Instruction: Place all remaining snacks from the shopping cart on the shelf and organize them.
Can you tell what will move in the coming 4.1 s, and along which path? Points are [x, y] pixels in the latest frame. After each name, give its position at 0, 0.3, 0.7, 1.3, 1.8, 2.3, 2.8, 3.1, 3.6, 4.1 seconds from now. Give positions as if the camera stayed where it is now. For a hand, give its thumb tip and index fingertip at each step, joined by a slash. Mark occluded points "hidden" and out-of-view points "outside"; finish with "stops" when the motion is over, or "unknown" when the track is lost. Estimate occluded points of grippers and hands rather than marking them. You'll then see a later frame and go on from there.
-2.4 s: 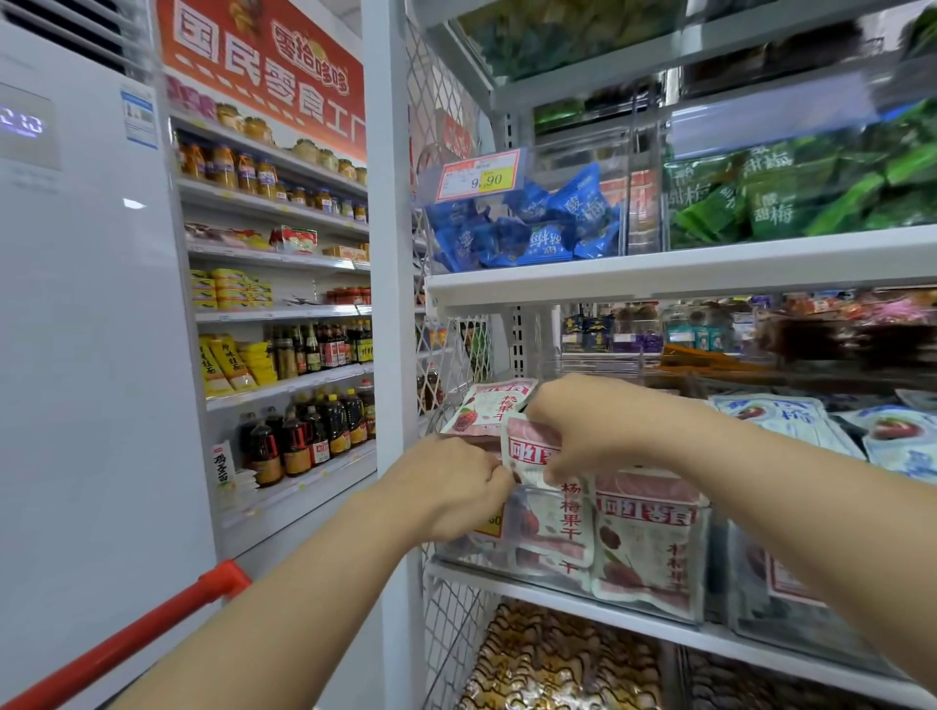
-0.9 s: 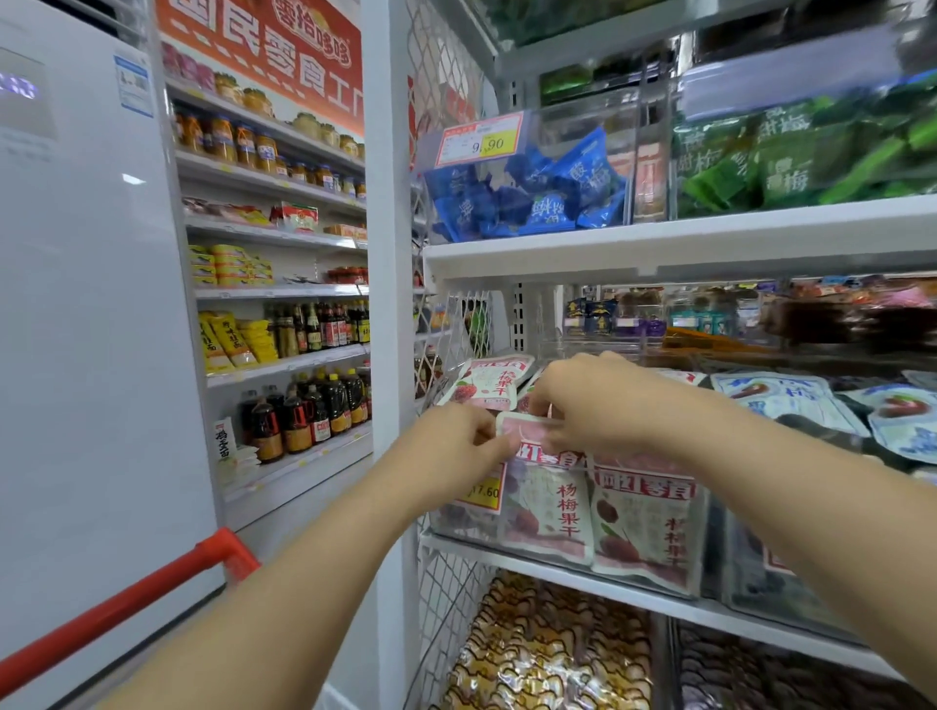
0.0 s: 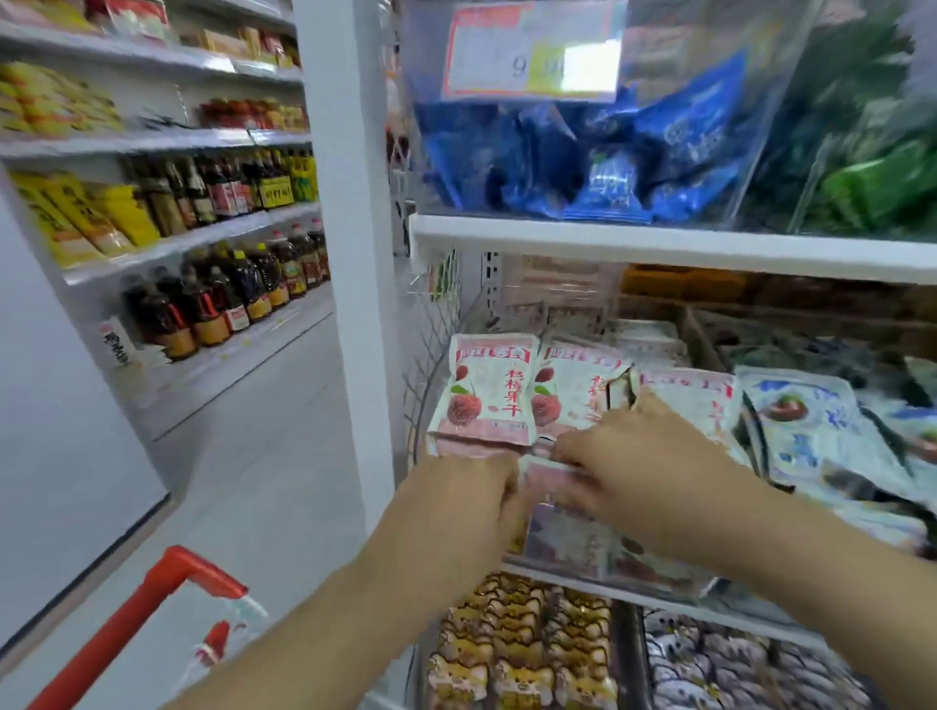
pink and white dried bayberry packet: [564, 520] [562, 517] [576, 499] stops
pink and white dried bayberry packet: [488, 388] [488, 388] [492, 398] [499, 413] [493, 414] [484, 422] [483, 410] [486, 369] [475, 383] [467, 382]
pink and white dried bayberry packet: [574, 389] [574, 389] [554, 386] [570, 421] [560, 420] [554, 450] [550, 440] [582, 404] [578, 415] [580, 421]
pink and white dried bayberry packet: [691, 413] [691, 413] [691, 413] [698, 396] [694, 405] [683, 415] [679, 408] [678, 410] [675, 447] [668, 451]
left hand: [542, 482]/[513, 507] [514, 496]/[524, 484] [530, 409]/[528, 312] [549, 492]/[521, 415] [475, 442]/[530, 374] [534, 496]/[520, 397] [568, 510]/[521, 394] [576, 431]/[523, 343] [611, 426]/[606, 373] [607, 431]/[602, 373]
right hand: [533, 475]/[566, 478] [584, 486]/[558, 480] [513, 404]/[548, 319] [558, 484]/[539, 380] [551, 468]/[540, 396] [544, 497]/[566, 445] [530, 498]/[544, 433] [592, 408]/[589, 343] [620, 423]/[603, 385] [622, 396]/[608, 364]

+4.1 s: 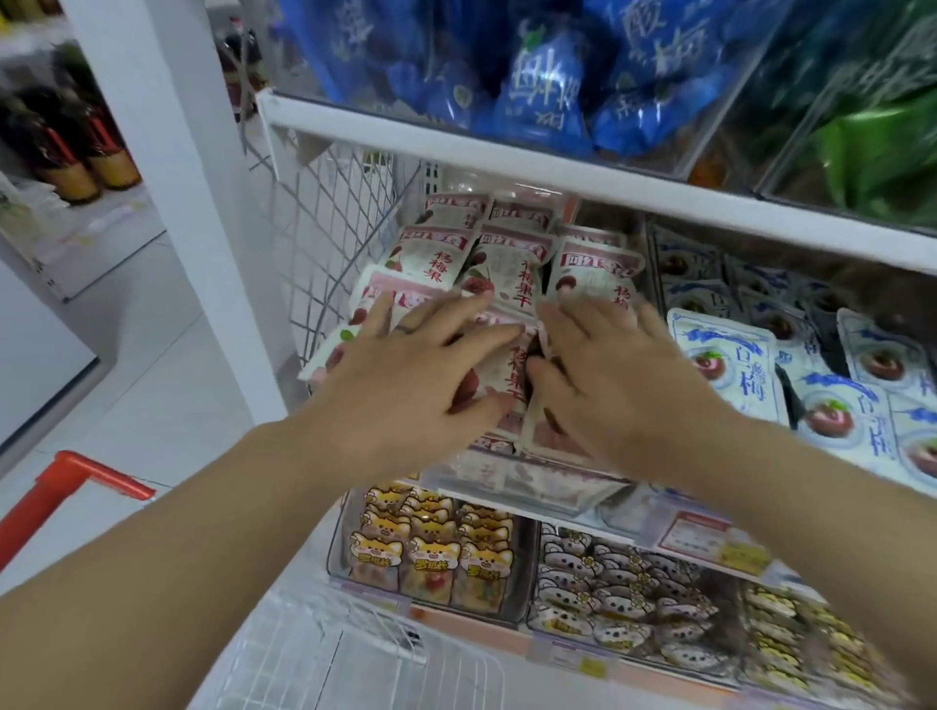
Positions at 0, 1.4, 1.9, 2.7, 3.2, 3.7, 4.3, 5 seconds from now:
pink and white dried bayberry packet: [366, 322] hidden hidden hidden [386, 316] [386, 324] [389, 313] [382, 319]
pink and white dried bayberry packet: [490, 369] [496, 372] [482, 364] [485, 359] [473, 338] stops
pink and white dried bayberry packet: [574, 403] [587, 407] [587, 407] [587, 407] [583, 360] [573, 369] [581, 382] [579, 391]
left hand: [511, 390]/[524, 313] [525, 355]/[495, 287] [491, 383]/[467, 285] [484, 378]/[465, 292] [443, 388]/[436, 307] [371, 434]/[429, 359] [348, 414]/[425, 348] [631, 514]/[687, 419]
right hand: [533, 353]/[536, 297] [478, 269]/[487, 237] unknown

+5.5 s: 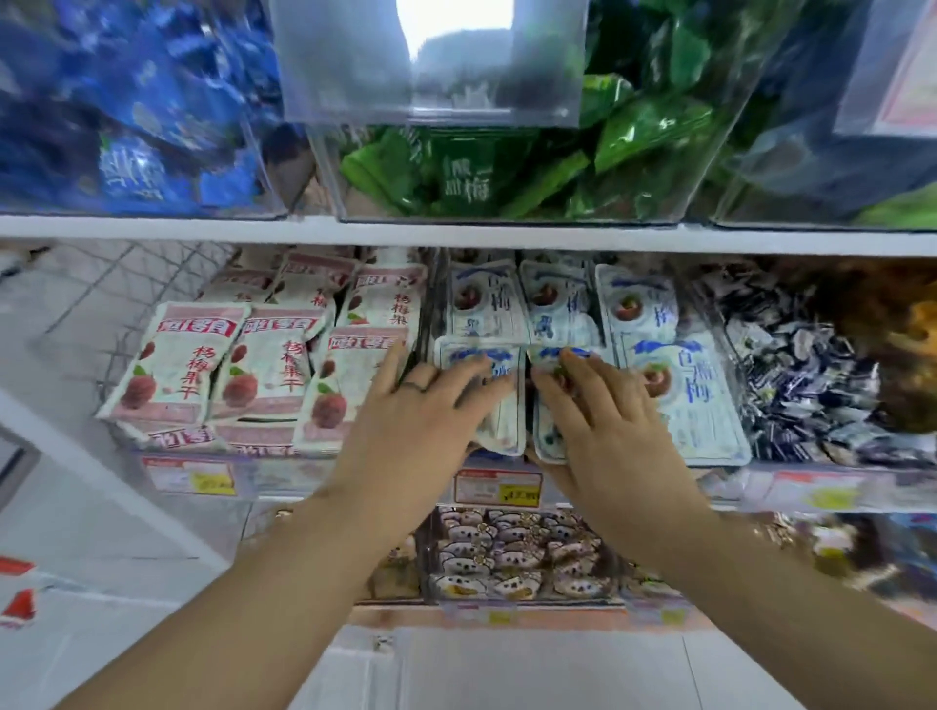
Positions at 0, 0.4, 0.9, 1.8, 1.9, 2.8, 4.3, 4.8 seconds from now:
blue and white plum packet: [568, 398] [575, 398] [569, 394] [569, 384] [569, 384] [569, 384] [582, 392] [587, 390]
blue and white plum packet: [684, 398] [684, 398] [684, 398] [684, 398] [684, 398] [661, 396] [687, 427] [687, 427]
left hand: [464, 426]/[522, 351] [465, 423]/[530, 358] [440, 477]/[431, 467] [536, 577]/[550, 507] [564, 551]/[586, 482] [535, 539]/[545, 458] [604, 382]/[571, 309] [606, 380]/[572, 301]
right hand: [539, 473]/[550, 378] [551, 460]/[564, 368] [532, 446]/[540, 444] [669, 495]/[666, 449] [669, 474]/[677, 413] [672, 457]/[655, 411] [612, 344]/[600, 323] [580, 295]/[602, 319]

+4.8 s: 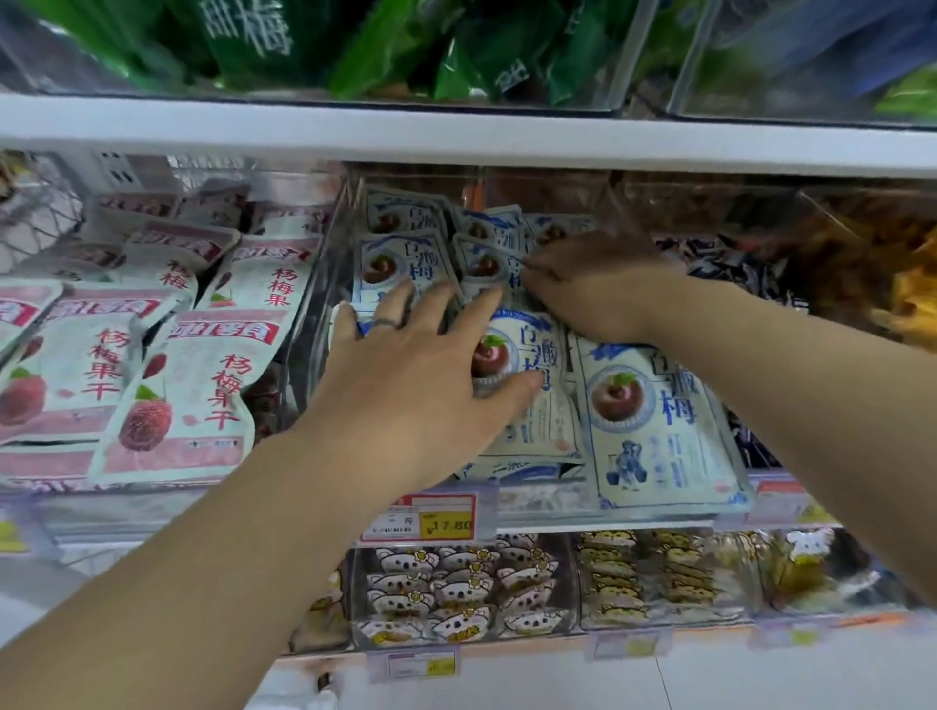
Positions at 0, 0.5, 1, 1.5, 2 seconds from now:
blue and white plum packet: [651, 422] [651, 422] [623, 392] [627, 403] [638, 402]
left hand: [543, 369]/[503, 273] [538, 366]/[495, 275] [536, 363]/[494, 271] [547, 365]/[530, 263] [562, 397]/[526, 294]
right hand: [520, 270]/[548, 301] [539, 247]/[539, 247] [553, 433]/[594, 355] [592, 477]/[611, 353] [579, 347]/[561, 246]

